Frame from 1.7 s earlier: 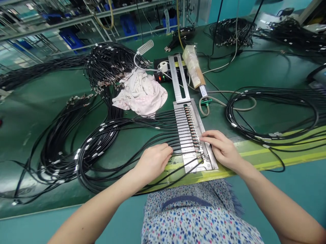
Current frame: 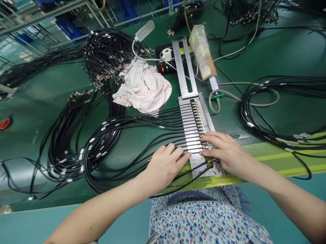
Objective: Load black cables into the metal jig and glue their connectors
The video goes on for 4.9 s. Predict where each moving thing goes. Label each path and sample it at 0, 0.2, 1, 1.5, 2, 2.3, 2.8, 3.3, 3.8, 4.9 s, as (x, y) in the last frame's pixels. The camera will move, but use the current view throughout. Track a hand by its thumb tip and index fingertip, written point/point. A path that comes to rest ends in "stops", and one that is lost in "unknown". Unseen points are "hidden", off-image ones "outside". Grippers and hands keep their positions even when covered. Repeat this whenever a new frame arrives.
black cable with metal connector: (186, 184) (186, 184) (186, 184) (186, 184) (186, 184) (186, 184) (186, 184) (186, 169) (184, 163) (192, 161)
black cable with metal connector: (183, 174) (183, 174) (182, 156) (185, 159) (188, 160) (189, 158) (189, 159) (187, 161) stops
left hand: (179, 160)/(190, 153) (182, 165)/(184, 163) (176, 157)/(176, 161) (180, 161)/(179, 167) (180, 162)/(180, 169) (182, 164)/(192, 158) (187, 168)/(192, 159) (183, 172)/(183, 174) (178, 161)/(176, 166) (188, 169)/(195, 165)
right hand: (220, 150)/(200, 154) (221, 149)/(203, 153) (225, 146)/(212, 147) (226, 146)/(212, 148) (225, 150)/(209, 152) (217, 154)/(202, 159) (215, 155)/(203, 158) (238, 153)/(219, 151) (240, 156)/(221, 155) (228, 158)/(205, 158)

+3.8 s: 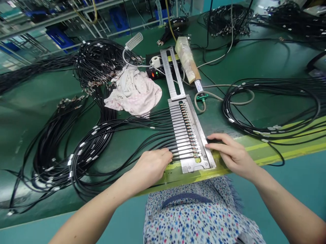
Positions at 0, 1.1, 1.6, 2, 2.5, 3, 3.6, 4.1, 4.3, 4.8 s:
black glue syringe with white label: (198, 85) (198, 85) (198, 85) (198, 85) (199, 83) (201, 77) (203, 105) (249, 69) (243, 92) (237, 92)
tape-wrapped cardboard tube: (187, 60) (187, 60) (187, 60) (187, 60) (187, 60) (180, 42) (157, 115) (129, 96) (176, 65) (186, 66)
black cable with metal connector: (175, 161) (182, 158) (183, 158) (176, 160) stops
left hand: (168, 158)/(167, 164) (178, 165)/(184, 161) (175, 165)/(183, 160) (178, 145)/(184, 139) (182, 132)/(176, 116) (173, 86)/(182, 63) (173, 120)/(171, 108) (140, 99)/(151, 87) (177, 68)/(190, 73) (187, 77)/(197, 76)
right hand: (223, 148)/(206, 148) (213, 151)/(193, 153) (205, 149)/(197, 151) (202, 117)/(189, 116) (199, 86)/(203, 82) (199, 83)/(201, 87) (199, 124)/(190, 118) (291, 57)/(265, 66) (271, 77)/(247, 85) (248, 90)/(234, 86)

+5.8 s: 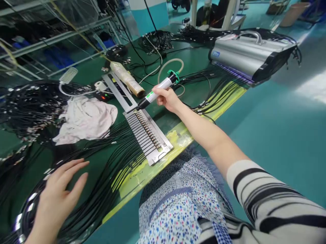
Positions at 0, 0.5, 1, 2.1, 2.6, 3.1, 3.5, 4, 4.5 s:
black glue syringe with white label: (157, 90) (147, 86) (143, 86) (142, 90) (144, 90) (143, 90) (143, 91) (143, 91) (146, 90)
left hand: (88, 173)/(90, 164) (127, 133)/(126, 123) (142, 127)/(133, 117) stops
right hand: (151, 86)/(154, 90) (143, 89)/(147, 89) (139, 92)/(144, 89) (141, 97)/(143, 92) (142, 97)/(144, 92) (141, 97)/(143, 92) (141, 97)/(143, 92) (141, 97)/(143, 92) (143, 97)/(146, 91)

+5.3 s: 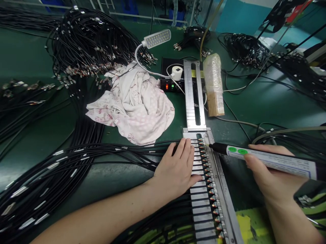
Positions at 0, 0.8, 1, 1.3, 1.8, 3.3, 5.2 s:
black glue syringe with white label: (274, 161) (274, 162) (279, 163) (281, 166) (276, 164) (300, 175) hidden
left hand: (202, 175)/(194, 147) (202, 176)/(194, 147) (202, 175)/(194, 147) (202, 176)/(194, 147) (202, 175)/(194, 147) (201, 175)/(193, 149) (201, 175)/(196, 155)
right hand: (242, 151)/(251, 146) (243, 151)/(251, 147) (246, 152)/(255, 147) (248, 154)/(257, 150) (244, 152)/(253, 149) (259, 158)/(267, 154) unknown

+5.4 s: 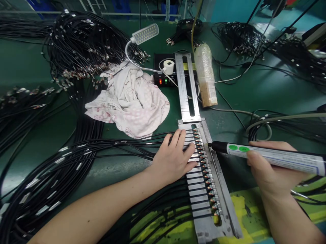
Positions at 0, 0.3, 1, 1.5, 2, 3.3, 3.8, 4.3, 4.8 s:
black glue syringe with white label: (278, 157) (272, 156) (274, 158) (274, 158) hidden (280, 163) (282, 164) (302, 167) (284, 165)
left hand: (196, 161)/(192, 146) (196, 161)/(191, 147) (196, 161)/(191, 147) (196, 161)/(190, 147) (195, 161)/(190, 148) (196, 161)/(190, 148) (196, 161)/(190, 148) (197, 171)/(194, 152) (199, 192)/(194, 163)

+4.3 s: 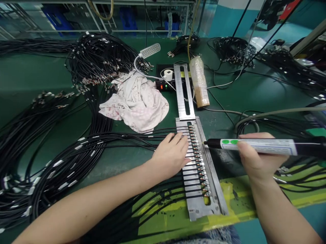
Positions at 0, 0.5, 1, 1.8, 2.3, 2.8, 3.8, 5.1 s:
black glue syringe with white label: (266, 146) (253, 146) (253, 146) (254, 146) (254, 146) (257, 147) (254, 148) (267, 149)
left hand: (190, 159)/(188, 144) (192, 177)/(189, 153) stops
right hand: (237, 139)/(242, 137) (226, 140)/(232, 138) (226, 140)/(232, 138) (227, 140)/(233, 138) (227, 141)/(233, 139) (228, 141)/(235, 139) (227, 142)/(232, 141) (238, 141)/(243, 138)

